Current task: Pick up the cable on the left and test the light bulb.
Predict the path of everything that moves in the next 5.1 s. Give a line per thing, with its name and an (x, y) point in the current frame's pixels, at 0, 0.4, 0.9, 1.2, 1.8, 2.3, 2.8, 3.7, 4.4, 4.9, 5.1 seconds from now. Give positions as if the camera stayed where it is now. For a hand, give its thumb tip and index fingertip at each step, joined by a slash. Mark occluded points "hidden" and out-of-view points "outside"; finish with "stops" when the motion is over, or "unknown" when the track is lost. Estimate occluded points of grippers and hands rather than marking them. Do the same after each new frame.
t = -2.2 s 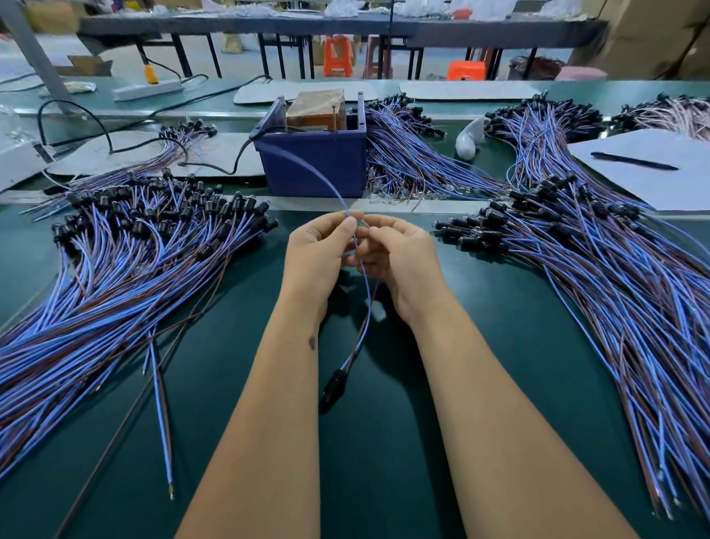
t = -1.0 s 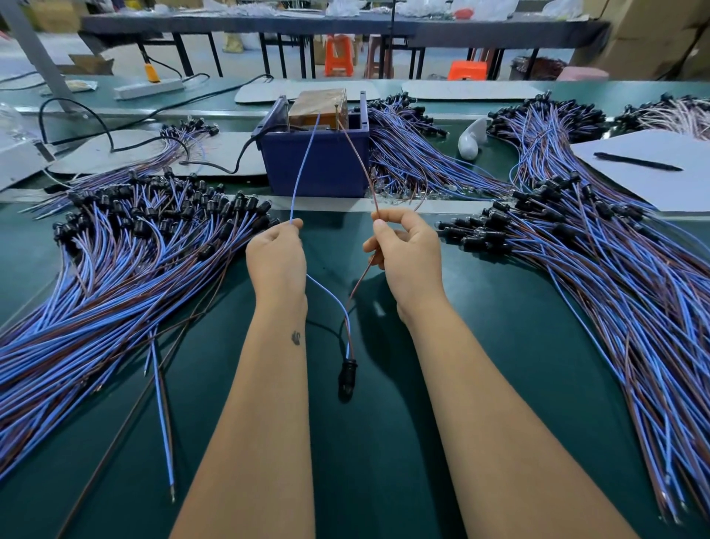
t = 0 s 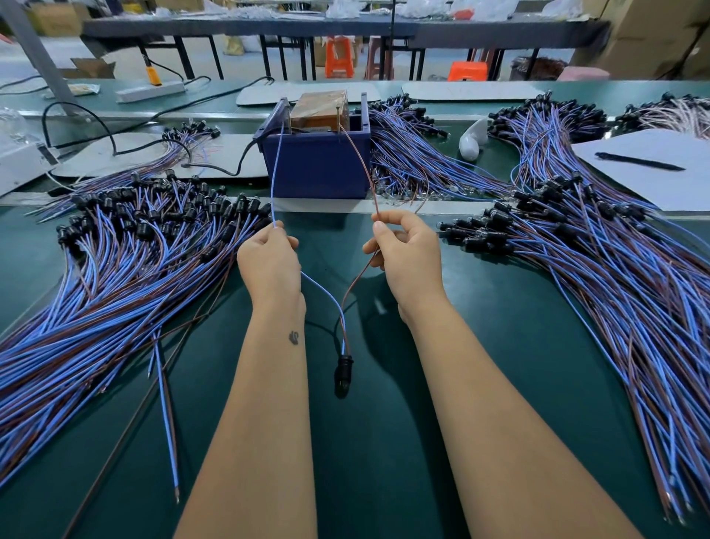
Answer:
blue and brown cable with bulb: (336, 303) (337, 303) (333, 305) (332, 304) (328, 301) (329, 302) (346, 285) (406, 251) (547, 276) (620, 291) hidden
left hand: (276, 237)/(289, 223) (278, 234)/(293, 224) (277, 233)/(290, 223) (278, 232)/(293, 222) (278, 230)/(294, 222) (281, 230)/(297, 220) (336, 221)/(349, 222) (372, 228)/(387, 248) (460, 299)/(515, 287) (440, 301)/(502, 292) (420, 276)/(464, 249)
right hand: (380, 224)/(372, 219) (381, 225)/(372, 219) (378, 224)/(371, 220) (379, 225)/(370, 219) (377, 225)/(369, 220) (378, 225)/(369, 218) (343, 238)/(338, 243) (443, 212)/(431, 202) (580, 214)/(561, 204) (622, 234)/(594, 223) (551, 217)/(549, 207)

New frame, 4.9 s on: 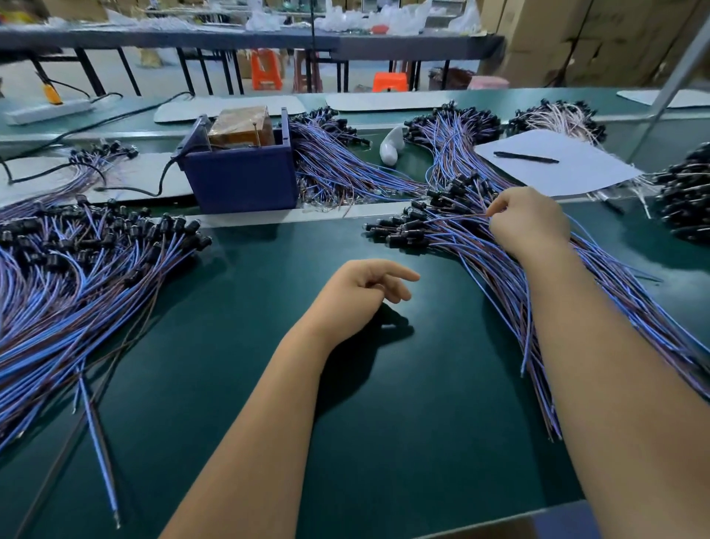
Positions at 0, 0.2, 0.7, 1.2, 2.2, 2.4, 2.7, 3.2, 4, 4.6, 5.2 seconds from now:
blue and brown cable with bulb: hidden hidden hidden (145, 311) (207, 266) (230, 256) (255, 227) (255, 244) (293, 288) (303, 291) (296, 290)
left hand: (367, 294)/(415, 279) (347, 274)/(381, 245) (200, 278)/(165, 245) (189, 262)/(182, 256) (287, 231)/(310, 229) (323, 251)/(333, 265) (323, 264)/(335, 278) (230, 233)/(245, 229) (290, 239)/(299, 239) (230, 235)/(241, 234) (226, 225)/(235, 226)
right hand: (507, 220)/(488, 212) (452, 210)/(451, 202) (301, 261)/(294, 258) (297, 264)/(289, 266) (319, 218)/(280, 235) (320, 223)/(308, 228) (310, 237)/(311, 220) (287, 275)/(276, 257) (287, 257)/(283, 255) (301, 245)/(289, 244) (293, 246)/(284, 247)

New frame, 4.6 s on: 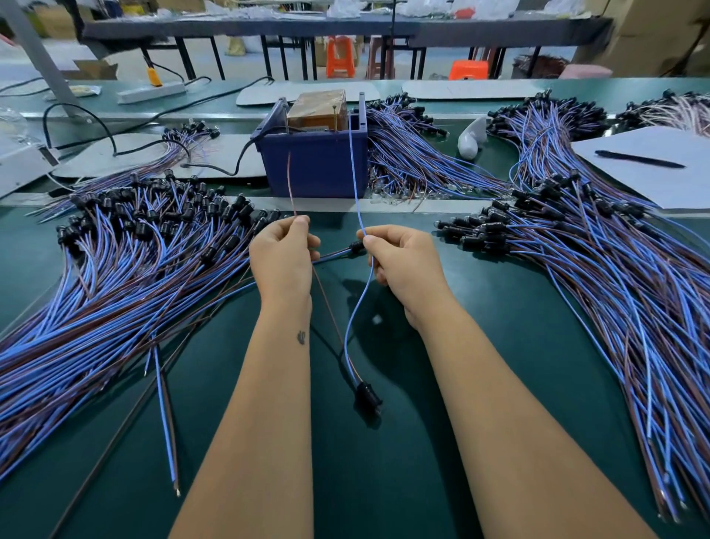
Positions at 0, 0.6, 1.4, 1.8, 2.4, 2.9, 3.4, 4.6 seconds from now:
blue and brown cable with bulb: (365, 287) (358, 284) (351, 278) (354, 276) (357, 277) (358, 278) (357, 279) (380, 239)
left hand: (299, 220)/(310, 220) (296, 210)/(305, 212) (300, 214)/(306, 212) (286, 210)/(298, 208) (302, 214)/(316, 215) (303, 214)/(316, 212) (325, 208)/(336, 206) (399, 248)/(416, 234)
right hand: (369, 238)/(357, 235) (361, 238)/(351, 238) (366, 239)/(355, 238) (369, 231)/(359, 227) (366, 230)/(358, 225) (372, 230)/(363, 224) (367, 222)/(358, 216) (427, 209)/(415, 211)

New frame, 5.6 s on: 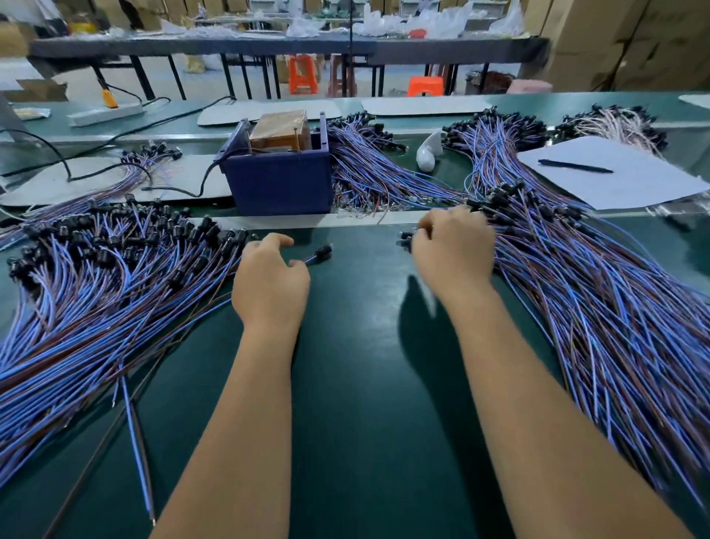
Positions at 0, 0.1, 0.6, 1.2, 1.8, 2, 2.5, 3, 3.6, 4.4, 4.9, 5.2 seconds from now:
blue and brown cable with bulb: (220, 302) (222, 302) (227, 274) (306, 228) (311, 275) (311, 279) (328, 292) (334, 291) (336, 289) (333, 288) stops
left hand: (286, 261)/(284, 238) (289, 269)/(281, 242) (294, 237)/(308, 228) (323, 245)/(334, 260) (306, 230)/(319, 226) (313, 232)/(325, 230) (283, 236)/(301, 239) (255, 238)/(275, 236) (256, 244)/(276, 239) (250, 245)/(269, 238) (239, 246)/(257, 236) (235, 249)/(252, 235)
right hand: (428, 231)/(426, 224) (375, 243)/(367, 240) (354, 240)/(340, 246) (344, 240)/(339, 228) (316, 258)/(310, 268) (311, 262)/(311, 266) (335, 242)/(327, 247) (348, 236)/(340, 241) (361, 231)/(355, 235) stops

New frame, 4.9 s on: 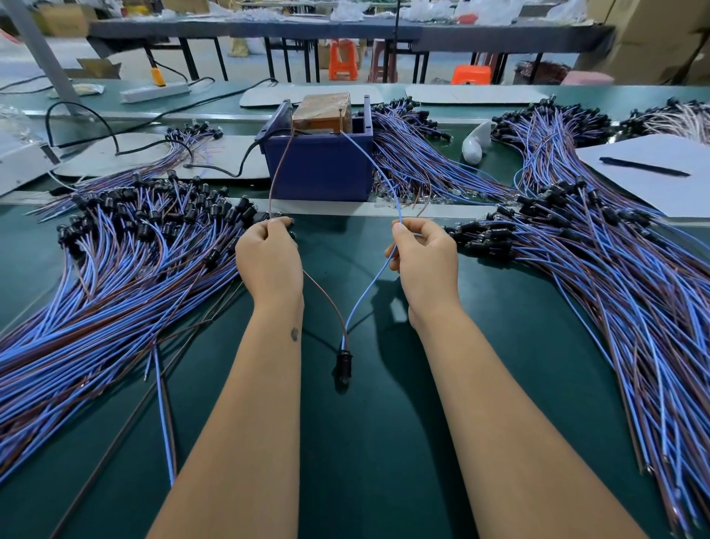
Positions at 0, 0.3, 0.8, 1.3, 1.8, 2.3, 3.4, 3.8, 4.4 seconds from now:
blue and brown cable with bulb: (374, 281) (374, 281) (375, 283) (353, 268) (381, 212) (518, 298) hidden hidden hidden
blue and brown cable with bulb: hidden hidden hidden hidden hidden hidden hidden (222, 280) (281, 248)
left hand: (276, 230)/(294, 221) (271, 233)/(289, 219) (284, 228)/(302, 219) (342, 216)/(352, 217) (348, 208)/(370, 206) (450, 304)/(508, 284) (281, 253)/(267, 229) (280, 245)/(272, 237) (349, 221)/(378, 200)
right hand: (399, 224)/(392, 227) (400, 224)/(394, 227) (397, 224)/(390, 226) (347, 245)/(345, 256) (426, 206)/(402, 216) (542, 224)/(532, 199) (347, 258)/(340, 249) (346, 258)/(333, 258) (372, 219)/(348, 236)

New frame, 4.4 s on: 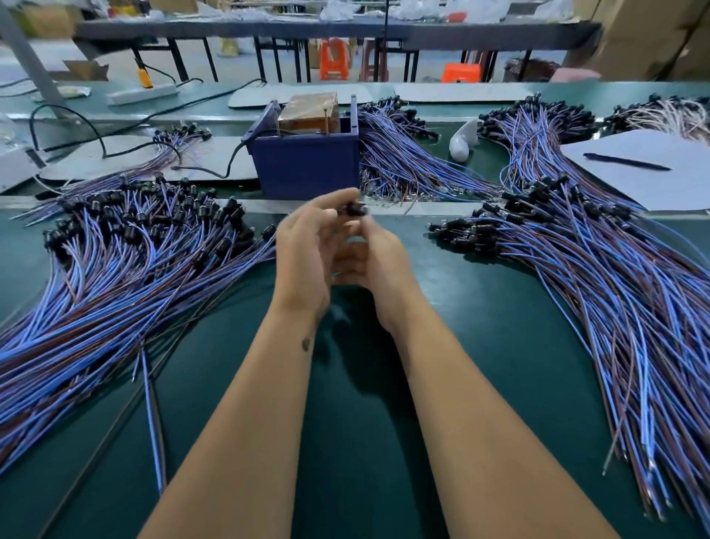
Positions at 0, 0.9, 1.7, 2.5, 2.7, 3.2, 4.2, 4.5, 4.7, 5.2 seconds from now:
blue and brown cable with bulb: (266, 247) (391, 233) (367, 261) (375, 278) (377, 275) (376, 271) (373, 271) (373, 272) (373, 273) (353, 271)
left hand: (334, 219)/(361, 197) (326, 219)/(351, 229) (333, 228)/(355, 232) (283, 232)/(308, 224) (276, 234)/(301, 221) (269, 226)/(290, 217) (267, 228)/(290, 216) (267, 226)/(289, 214) (268, 227)/(288, 214) (339, 220)/(357, 226)
right hand: (357, 217)/(334, 234) (387, 214)/(376, 208) (358, 234)/(352, 241) (386, 219)/(380, 225) (393, 218)/(387, 222) (396, 217)/(389, 221) (389, 218)/(381, 219) (389, 217)/(381, 220) (389, 217)/(381, 221) (341, 231)/(335, 232)

